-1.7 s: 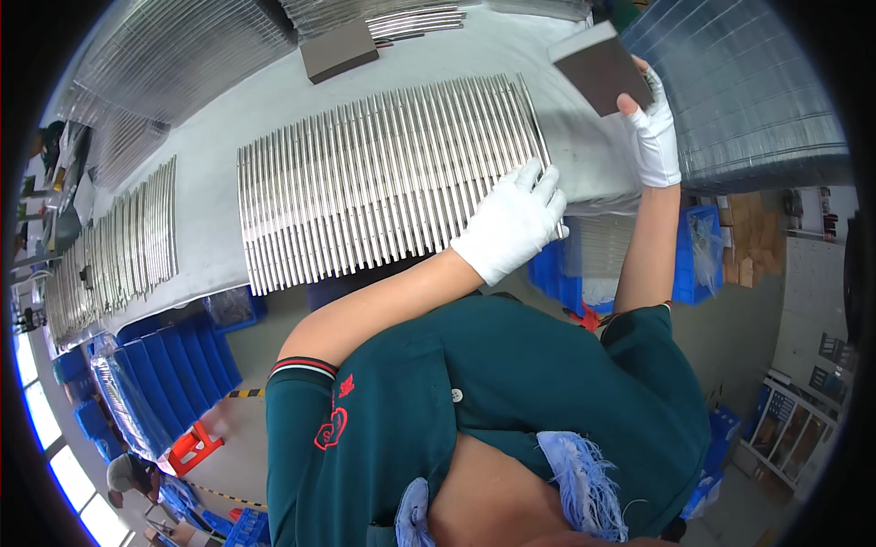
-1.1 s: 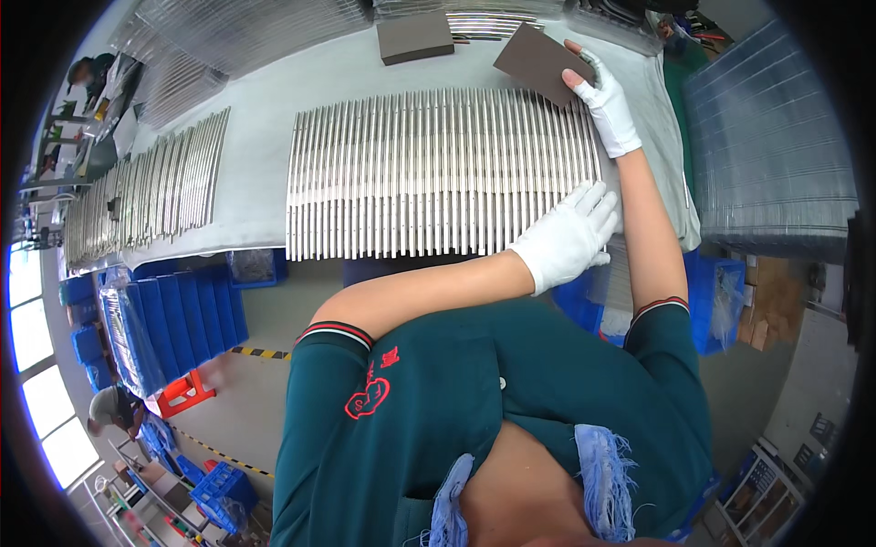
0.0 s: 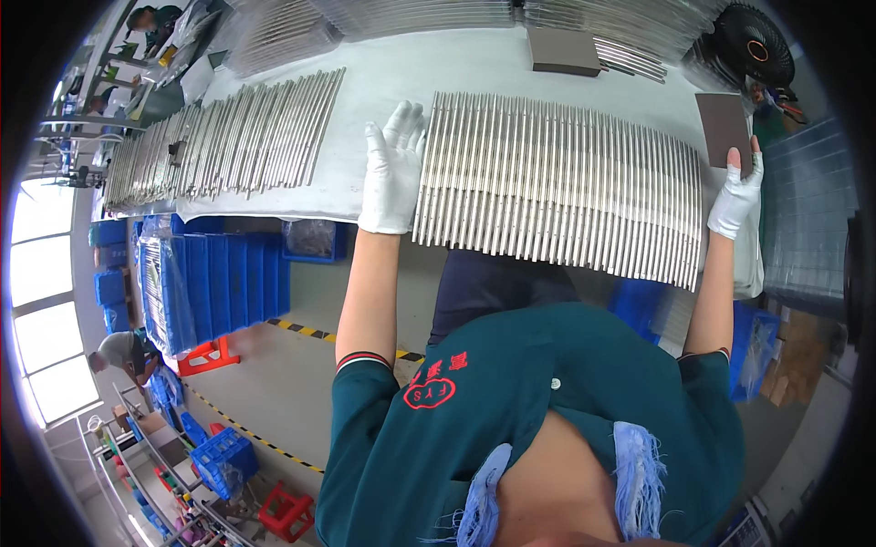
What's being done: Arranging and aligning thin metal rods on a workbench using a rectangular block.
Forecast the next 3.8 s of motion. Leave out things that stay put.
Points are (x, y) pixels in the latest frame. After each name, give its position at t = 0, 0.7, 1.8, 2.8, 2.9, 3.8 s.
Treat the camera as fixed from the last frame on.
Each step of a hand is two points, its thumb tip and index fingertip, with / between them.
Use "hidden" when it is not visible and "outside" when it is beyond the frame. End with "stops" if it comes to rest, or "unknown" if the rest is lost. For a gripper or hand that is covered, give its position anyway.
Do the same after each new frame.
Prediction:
dark brown rectangular block: (724, 129) (612, 126) (496, 134) (495, 134) (512, 134) (624, 180)
row of thin metal rods: (564, 185) (544, 180) (539, 177) (542, 178) (543, 179) (555, 184)
left hand: (364, 123)/(410, 104) (463, 248)/(457, 194) (464, 261)/(470, 220) (464, 256)/(466, 215) (464, 257)/(467, 214) (462, 246)/(446, 200)
right hand: (732, 147)/(748, 137) (630, 142)/(643, 104) (530, 147)/(491, 108) (530, 150)/(499, 106) (545, 153)/(521, 104) (642, 218)/(649, 160)

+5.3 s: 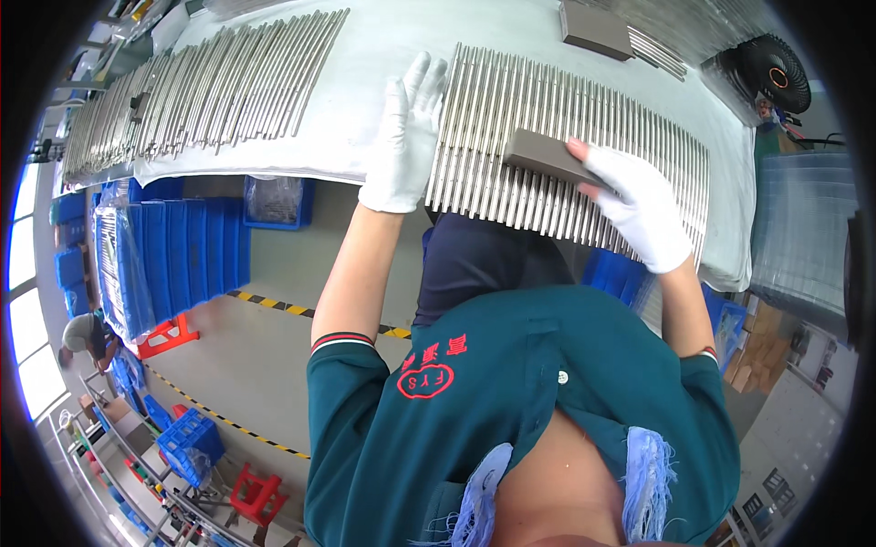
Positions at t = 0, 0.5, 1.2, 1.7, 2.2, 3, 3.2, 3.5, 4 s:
dark brown rectangular block: (556, 160) (727, 155) (732, 122) stops
left hand: (389, 78)/(430, 59) (380, 77)/(422, 59) (463, 71)/(453, 42) (498, 66)/(494, 26) (487, 50)/(476, 43) (487, 46)/(480, 33) (491, 51)/(487, 41) (516, 53)/(511, 31) (494, 61)/(489, 25)
right hand: (583, 187)/(563, 143) (722, 185)/(742, 151) (725, 138)/(753, 138) (724, 141)/(747, 139) stops

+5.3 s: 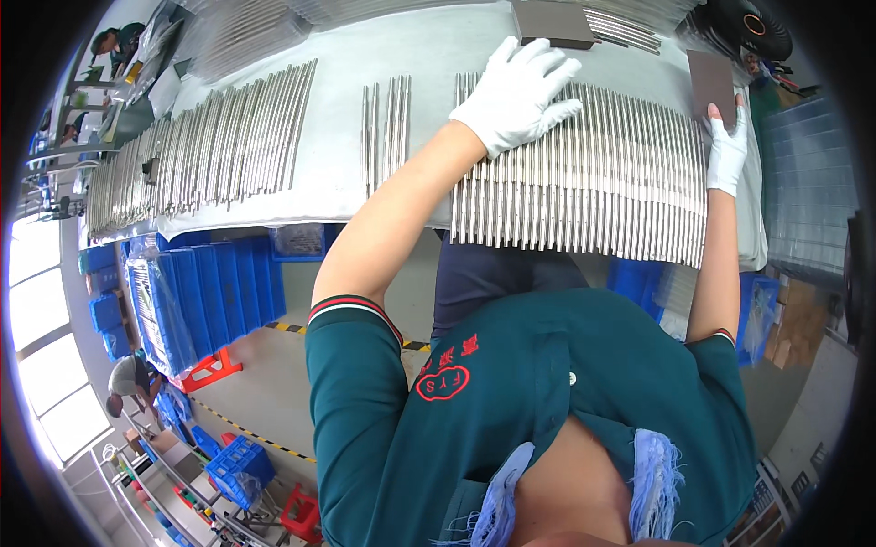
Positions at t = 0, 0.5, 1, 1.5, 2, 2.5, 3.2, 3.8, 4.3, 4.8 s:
dark brown rectangular block: (712, 86) (712, 87) (713, 87) (714, 89) (715, 88) (713, 87) (710, 85) (570, 80) (501, 144) (478, 154)
row of thin metal rods: (575, 170) (564, 164) (562, 164) (557, 166) (552, 162) (556, 161) (552, 160) (554, 158) (544, 156) (530, 157)
left hand: (575, 108)/(573, 64) (507, 103)/(501, 57) (425, 81)/(408, 39) (512, 83)/(505, 40) (492, 88)/(484, 47) (449, 101)/(437, 60) (437, 128)/(434, 86) (431, 219)/(451, 190) (446, 225)/(454, 195) (456, 224)/(455, 195)

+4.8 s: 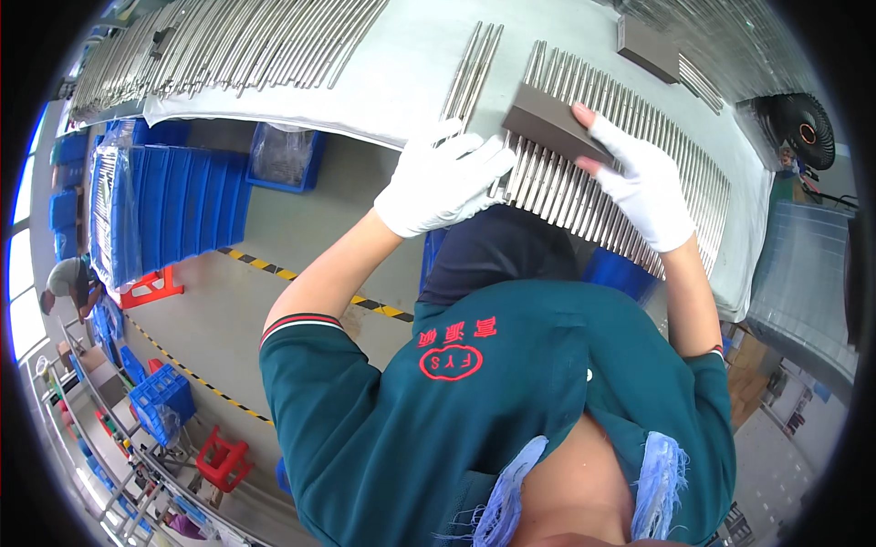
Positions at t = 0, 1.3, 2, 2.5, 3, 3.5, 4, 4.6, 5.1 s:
dark brown rectangular block: (556, 127) (567, 20) outside outside (773, 143) (763, 163) (759, 162) stops
row of thin metal rods: (602, 150) (601, 152) (604, 155) (606, 163) (612, 168) (606, 167) (610, 173) (621, 178) (608, 172)
left hand: (495, 186)/(511, 157) (492, 189)/(509, 156) (506, 188)/(487, 114) (490, 216)/(474, 115) (557, 81)/(555, 35) (522, 58)/(520, 15) (574, 87)/(579, 42) (633, 125)/(644, 82) (576, 89)/(583, 42)
right hand: (586, 158)/(572, 104) (586, 41)/outside (517, 13)/outside (505, 0)/outside (763, 153)/(780, 156) (755, 174)/(769, 179) (750, 169)/(764, 172) stops

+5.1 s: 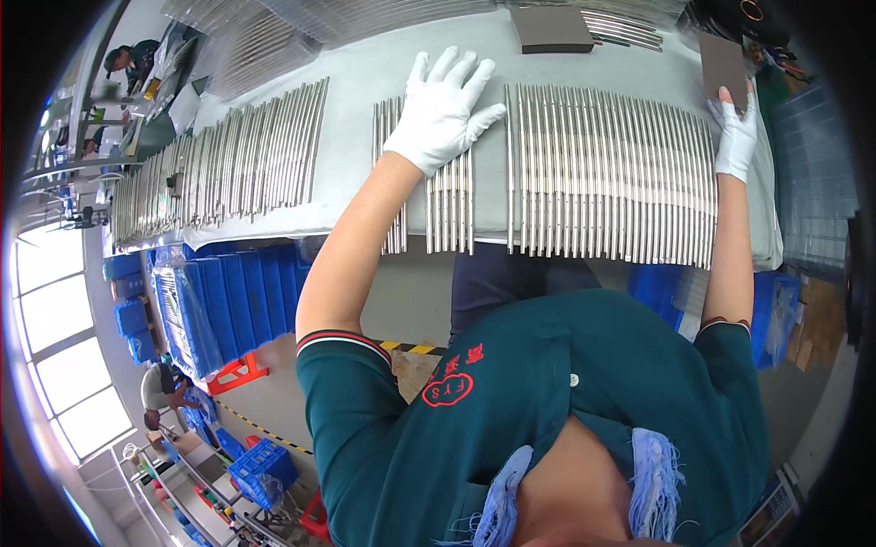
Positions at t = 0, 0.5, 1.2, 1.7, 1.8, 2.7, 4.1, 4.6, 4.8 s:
dark brown rectangular block: (723, 71) (720, 69) (717, 67) (718, 69) (718, 68) (727, 80) (731, 90) stops
row of thin metal rods: (568, 172) (586, 175) (586, 175) (583, 175) (588, 176) (610, 183) (607, 187) (567, 179) (560, 180)
left hand: (502, 110)/(488, 61) (531, 113)/(515, 61) (604, 124)/(597, 72) (591, 128)/(586, 78) (615, 134)/(612, 84) (668, 142)/(668, 95) (667, 163)/(679, 114) (641, 169)/(652, 117) (635, 170)/(645, 118)
right hand: (721, 85)/(738, 79) (717, 84)/(735, 78) (715, 84)/(734, 78) (717, 85)/(735, 79) (715, 85)/(735, 78) (727, 86)/(740, 78) (745, 85)/(749, 74) stops

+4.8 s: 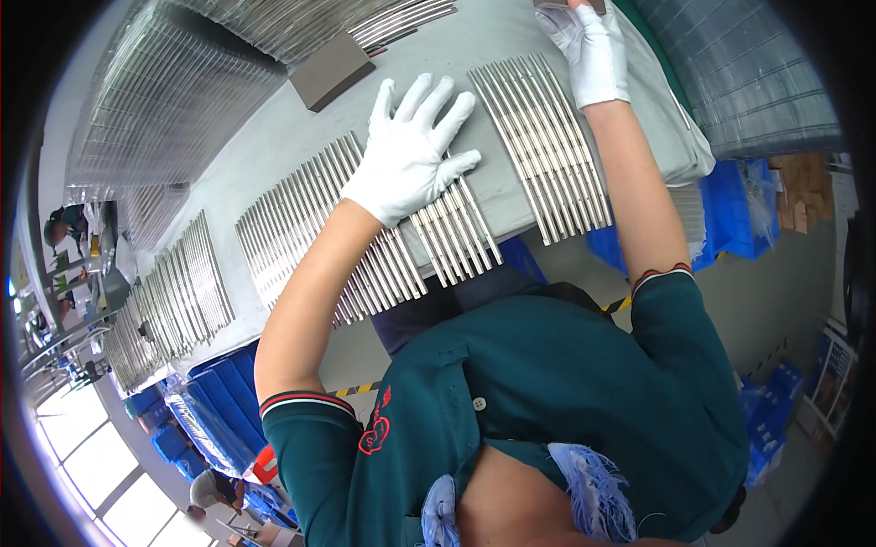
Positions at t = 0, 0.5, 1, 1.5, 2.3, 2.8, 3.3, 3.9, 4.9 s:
dark brown rectangular block: (568, 4) (571, 1) (571, 0) outside outside outside outside outside (488, 4)
row of thin metal rods: (404, 212) (421, 200) (398, 207) (410, 206) (381, 209) (386, 207) (395, 205) (404, 199) (393, 203)
left hand: (481, 157)/(470, 93) (541, 139)/(528, 72) (565, 119)/(544, 61) (510, 143)/(491, 71) (595, 257)/(598, 182) (280, 227)/(235, 219) (281, 234)/(253, 231) (291, 226)/(264, 222) (441, 270)/(438, 228)
right hand: outside outside outside outside outside (539, 3)/outside (536, 1)/outside (532, 3)/outside (504, 34)/outside

